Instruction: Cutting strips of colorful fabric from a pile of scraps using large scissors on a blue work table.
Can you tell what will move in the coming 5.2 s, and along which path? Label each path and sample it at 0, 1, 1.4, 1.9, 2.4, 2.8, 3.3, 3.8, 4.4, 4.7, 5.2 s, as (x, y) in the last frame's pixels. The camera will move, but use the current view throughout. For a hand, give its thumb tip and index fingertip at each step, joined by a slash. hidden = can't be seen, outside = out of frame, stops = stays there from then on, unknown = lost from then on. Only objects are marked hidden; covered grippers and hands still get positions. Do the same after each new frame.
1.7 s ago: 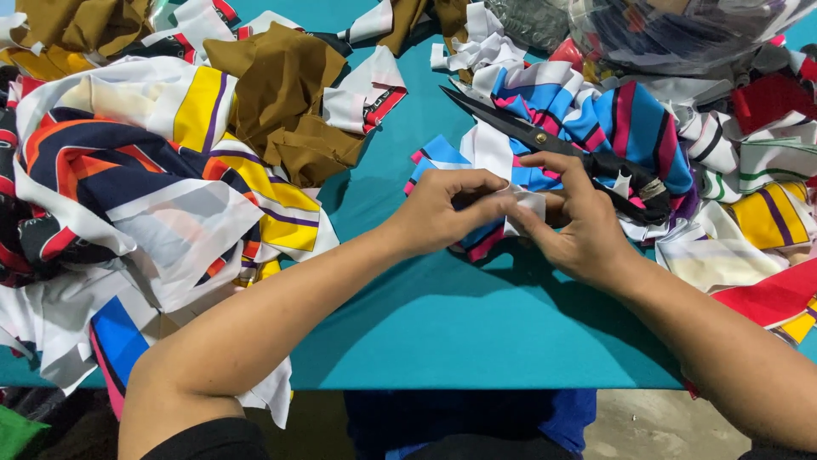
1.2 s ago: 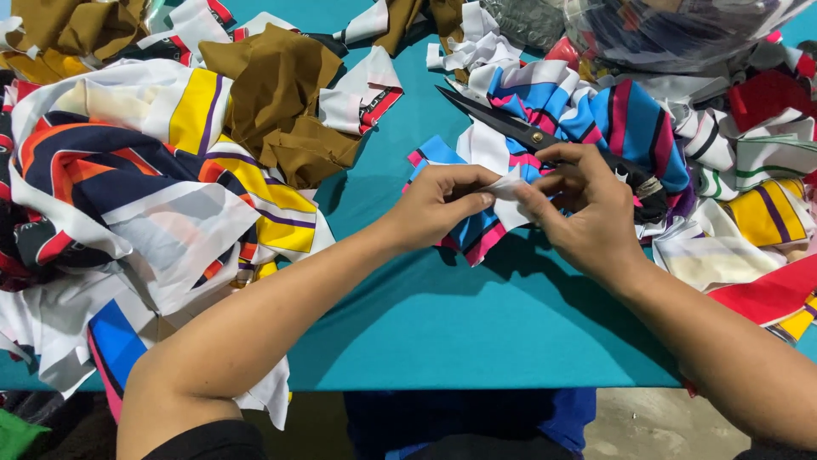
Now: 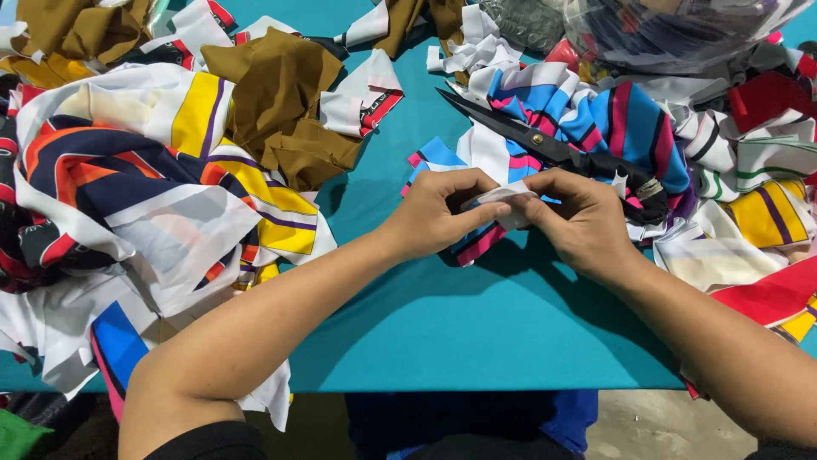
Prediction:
narrow blue and pink fabric strip: (477, 231) (556, 143) (541, 153) (546, 171) (554, 183) (557, 179) (569, 177) (504, 202) (502, 199) (466, 217) (472, 215)
left hand: (510, 202)/(509, 201) (477, 157)/(482, 160) (422, 201)/(391, 204) (358, 222)/(356, 229) (391, 247)/(393, 232) (389, 253)/(393, 229) (385, 250)/(391, 241) (387, 251)/(396, 238) (371, 239)/(392, 210) (377, 233)/(395, 222) (388, 244)/(399, 226)
right hand: (514, 200)/(505, 193) (692, 95)/(691, 89) (719, 69)/(712, 74) (758, 85)/(766, 86) (744, 94)/(757, 85) (748, 88)/(755, 87) (761, 78)/(770, 72) (528, 145)/(523, 146) (388, 235)/(385, 224) (501, 217)/(498, 170) (531, 184)/(533, 164)

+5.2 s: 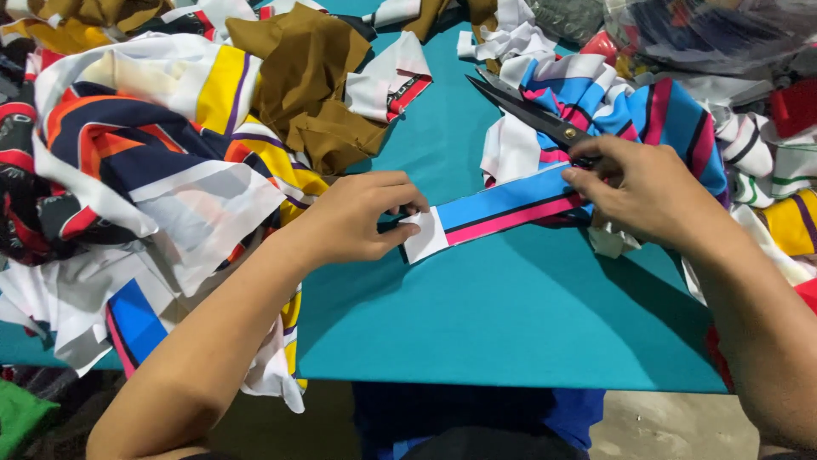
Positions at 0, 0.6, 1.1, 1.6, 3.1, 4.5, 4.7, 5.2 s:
narrow blue and pink fabric strip: (502, 210) (511, 209) (537, 200) (535, 198) (492, 225) (494, 232) stops
left hand: (414, 234)/(426, 216) (418, 235)/(433, 221) (494, 236)/(497, 219) (494, 235)/(489, 188) (453, 246)/(450, 244) (463, 261)/(464, 241) (460, 257)/(464, 239) (457, 239)/(453, 233)
right hand: (565, 181)/(567, 160) (577, 177)/(568, 157) (575, 180)/(564, 162) (583, 175)/(577, 143) (538, 203)/(522, 180) (511, 256)/(510, 211) (511, 256)/(510, 212) (525, 221)/(535, 239)

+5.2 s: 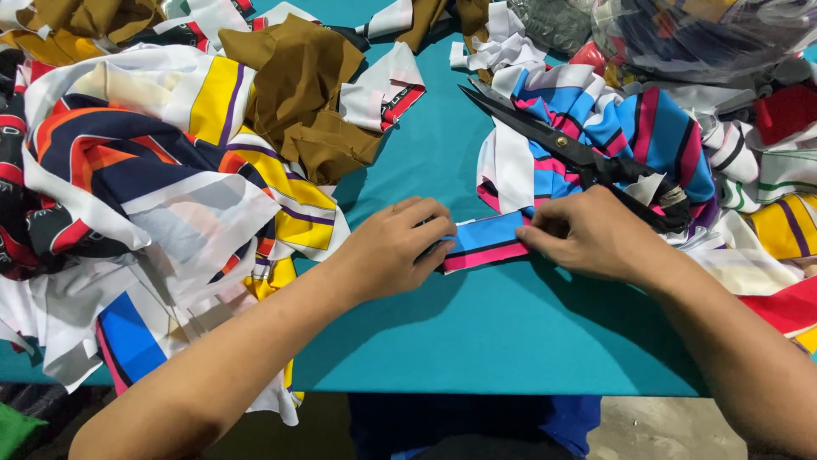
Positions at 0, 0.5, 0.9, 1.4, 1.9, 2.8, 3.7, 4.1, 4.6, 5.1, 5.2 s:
narrow blue and pink fabric strip: (486, 241) (487, 238) (486, 234) (501, 227) (501, 228) (494, 232) (481, 240) (473, 240) (471, 248) stops
left hand: (451, 247)/(446, 241) (454, 247)/(451, 238) (455, 263)/(470, 227) (464, 272)/(478, 248) (474, 282)/(486, 251) (479, 294)/(491, 250) (458, 254)/(460, 245) (442, 248)/(450, 243) (448, 241)/(461, 225) (445, 253)/(463, 230) (443, 252)/(461, 231)
right hand: (518, 228)/(528, 245) (521, 225)/(520, 238) (519, 225)/(521, 236) (531, 209)/(532, 209) (526, 209)/(530, 199) (508, 228)/(511, 217) (488, 241)/(494, 214) (472, 262)/(475, 232) (473, 258)/(477, 232) (467, 267)/(468, 239) (470, 267)/(468, 238)

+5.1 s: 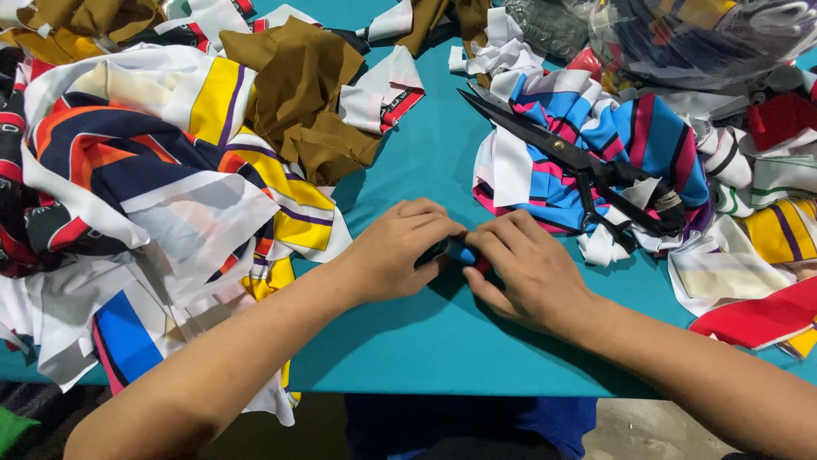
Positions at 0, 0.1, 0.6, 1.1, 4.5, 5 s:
narrow blue and pink fabric strip: (467, 254) (468, 252) (485, 221) (574, 141) hidden hidden
left hand: (444, 254)/(462, 232) (442, 254)/(461, 233) (450, 242)/(473, 215) (569, 154)/(561, 161) (571, 222)/(569, 196) (570, 190)/(576, 176)
right hand: (466, 268)/(467, 241) (469, 269)/(467, 240) (496, 238)/(491, 212) (571, 158)/(580, 135) (719, 19)/(753, 19) (625, 167)/(634, 133)

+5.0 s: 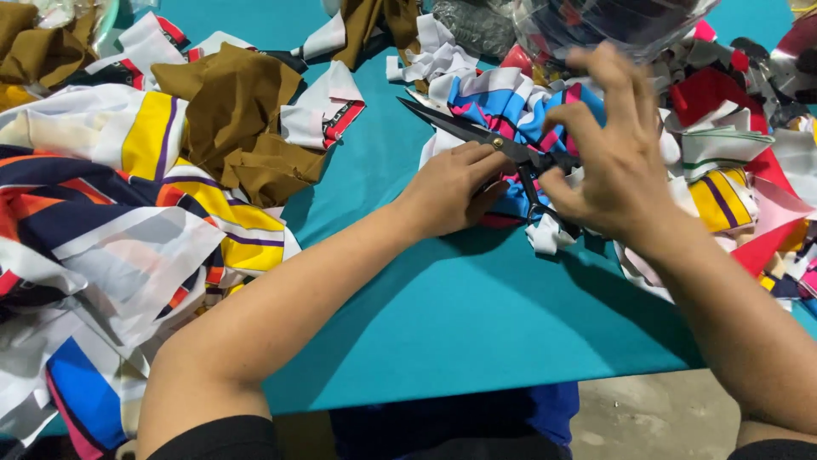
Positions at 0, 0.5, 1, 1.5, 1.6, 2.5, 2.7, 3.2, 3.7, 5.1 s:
large black scissors: (508, 148) (508, 148) (508, 148) (508, 148) (503, 146) (536, 158) (543, 117) (540, 84) (577, 57) (579, 88)
large blue and pink striped fabric: (532, 128) (532, 128) (532, 128) (532, 128) (532, 128) (540, 135) (526, 152) (503, 135) (499, 139) (486, 242)
left hand: (509, 185)/(514, 171) (524, 221)/(553, 202) (516, 211)/(536, 193) (507, 195)/(516, 184) (496, 184)/(513, 163) (488, 202)/(508, 181) (519, 216)/(483, 201) (495, 197)/(523, 174) (531, 190)/(528, 144) (492, 216)/(477, 214)
right hand: (553, 157)/(555, 125) (542, 205)/(549, 89) (546, 202)/(562, 148) (543, 159)/(543, 130) (528, 200)/(530, 159) (546, 201)/(547, 150) (577, 189)/(587, 105) (585, 151)/(595, 83) (600, 141)/(613, 66) (569, 140)/(596, 91)

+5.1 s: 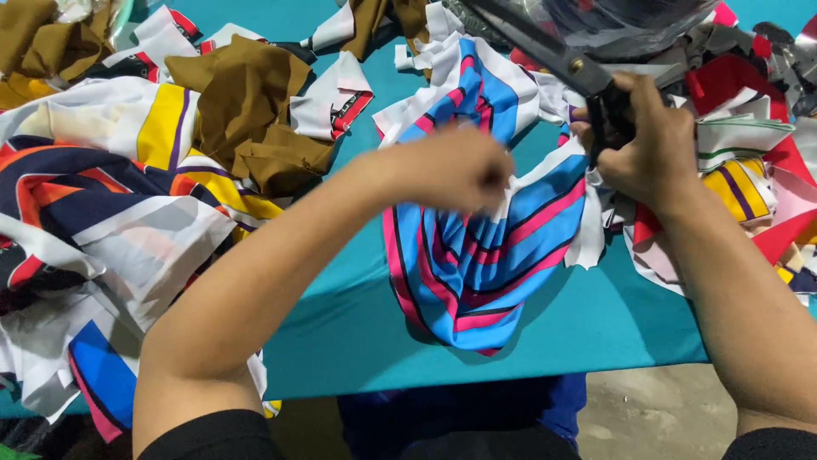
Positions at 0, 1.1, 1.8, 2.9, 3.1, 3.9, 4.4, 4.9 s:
large black scissors: (582, 73) (609, 82) (597, 67) (604, 59) (673, 33) (609, 78) (590, 85) (532, 119)
large blue and pink striped fabric: (485, 227) (489, 143) (472, 123) (468, 115) (471, 153) (455, 129) (461, 205) (455, 212)
left hand: (499, 207)/(484, 205) (481, 86)/(487, 45) (507, 222)/(526, 169) (397, 142)/(407, 151) (412, 148)/(426, 171) (494, 242)/(521, 187) (499, 304)/(505, 309) (400, 142)/(404, 117)
right hand: (580, 130)/(607, 79) (581, 132)/(636, 93) (588, 123)/(636, 80) (612, 123)/(646, 80) (652, 86)/(704, 51) (580, 131)/(623, 89) (565, 145)/(602, 97) (533, 172)/(553, 123)

